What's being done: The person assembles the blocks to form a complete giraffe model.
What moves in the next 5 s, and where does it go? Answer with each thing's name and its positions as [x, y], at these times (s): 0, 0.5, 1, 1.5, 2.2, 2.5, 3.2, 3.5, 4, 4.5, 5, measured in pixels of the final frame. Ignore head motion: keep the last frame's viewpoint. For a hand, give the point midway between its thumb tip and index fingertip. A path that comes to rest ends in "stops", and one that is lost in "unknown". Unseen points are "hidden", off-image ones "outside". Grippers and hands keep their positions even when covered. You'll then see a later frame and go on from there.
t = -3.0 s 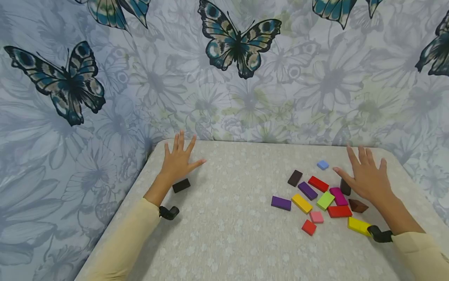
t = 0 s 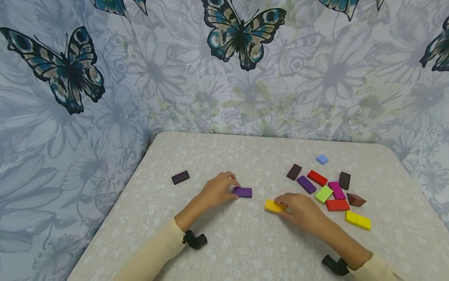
orange-yellow rectangular block: [275, 208] [269, 210] [263, 207] [250, 202] [241, 200] stops
purple rectangular block: [307, 184] [307, 184] [307, 184] [307, 184] [307, 184] [307, 184] [307, 184] [304, 183] [303, 184] [285, 188] [267, 193]
right hand: [271, 209] [268, 214] [263, 211] [249, 205] [240, 201] [242, 199] [286, 183] [298, 185] [299, 186] [281, 191] [264, 196]

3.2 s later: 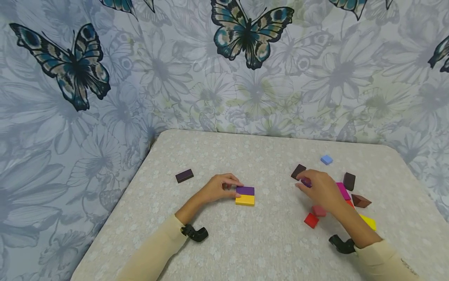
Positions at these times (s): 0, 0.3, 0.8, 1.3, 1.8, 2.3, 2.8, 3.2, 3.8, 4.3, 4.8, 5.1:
purple rectangular block: [307, 182] [309, 183] [308, 184] [290, 188] [272, 193] [263, 192] stops
dark brown rectangular block: [298, 171] [298, 171] [298, 171] [298, 171] [298, 171] [298, 171] [298, 171] [298, 171] [297, 173] [296, 176] [291, 180] [286, 182]
right hand: [291, 183] [303, 185] [304, 187] [286, 191] [268, 195] [259, 195] [261, 189] [278, 178] [291, 174] [291, 176] [287, 181] [283, 184]

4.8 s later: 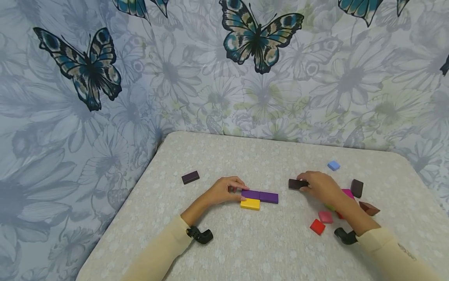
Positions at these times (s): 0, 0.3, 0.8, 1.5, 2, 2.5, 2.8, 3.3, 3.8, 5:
dark brown rectangular block: [298, 184] [293, 186] [282, 200] [273, 209] [271, 207] stops
right hand: [293, 185] [289, 189] [279, 203] [273, 213] [272, 212] [269, 209] [269, 209] [285, 202] [326, 209] [362, 239]

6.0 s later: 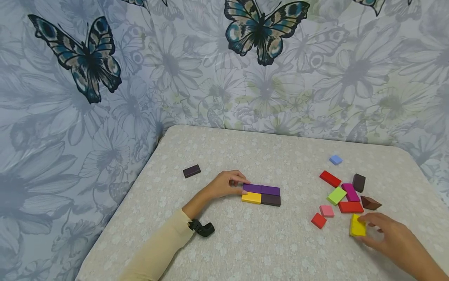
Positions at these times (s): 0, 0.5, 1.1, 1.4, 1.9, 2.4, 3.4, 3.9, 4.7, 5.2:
bright yellow rectangular block: [358, 226] [329, 221] [283, 218] [268, 219] [256, 215] [255, 215] [245, 209] stops
right hand: [351, 231] [323, 229] [278, 223] [262, 224] [248, 220] [251, 220] [240, 215] [258, 207] [316, 202] [340, 208]

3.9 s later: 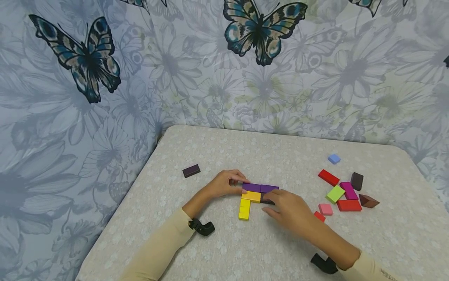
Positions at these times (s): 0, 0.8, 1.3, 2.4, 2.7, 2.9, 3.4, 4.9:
red rectangular block: [349, 205] [349, 205] [349, 205] [341, 205] [324, 206] [313, 208] [290, 214] [277, 208]
right hand: [257, 206] [315, 201] [339, 206] [334, 209] [318, 209] [306, 211] [284, 217] [279, 212]

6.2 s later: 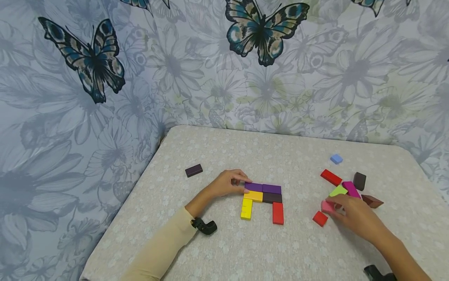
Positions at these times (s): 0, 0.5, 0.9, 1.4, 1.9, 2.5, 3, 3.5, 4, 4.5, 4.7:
small pink square block: [328, 207] [304, 205] [278, 213] [257, 222] [251, 225] [246, 224] stops
right hand: [321, 209] [300, 211] [275, 218] [253, 225] [247, 229] [242, 228] [242, 227] [264, 219] [302, 217] [312, 225] [310, 225]

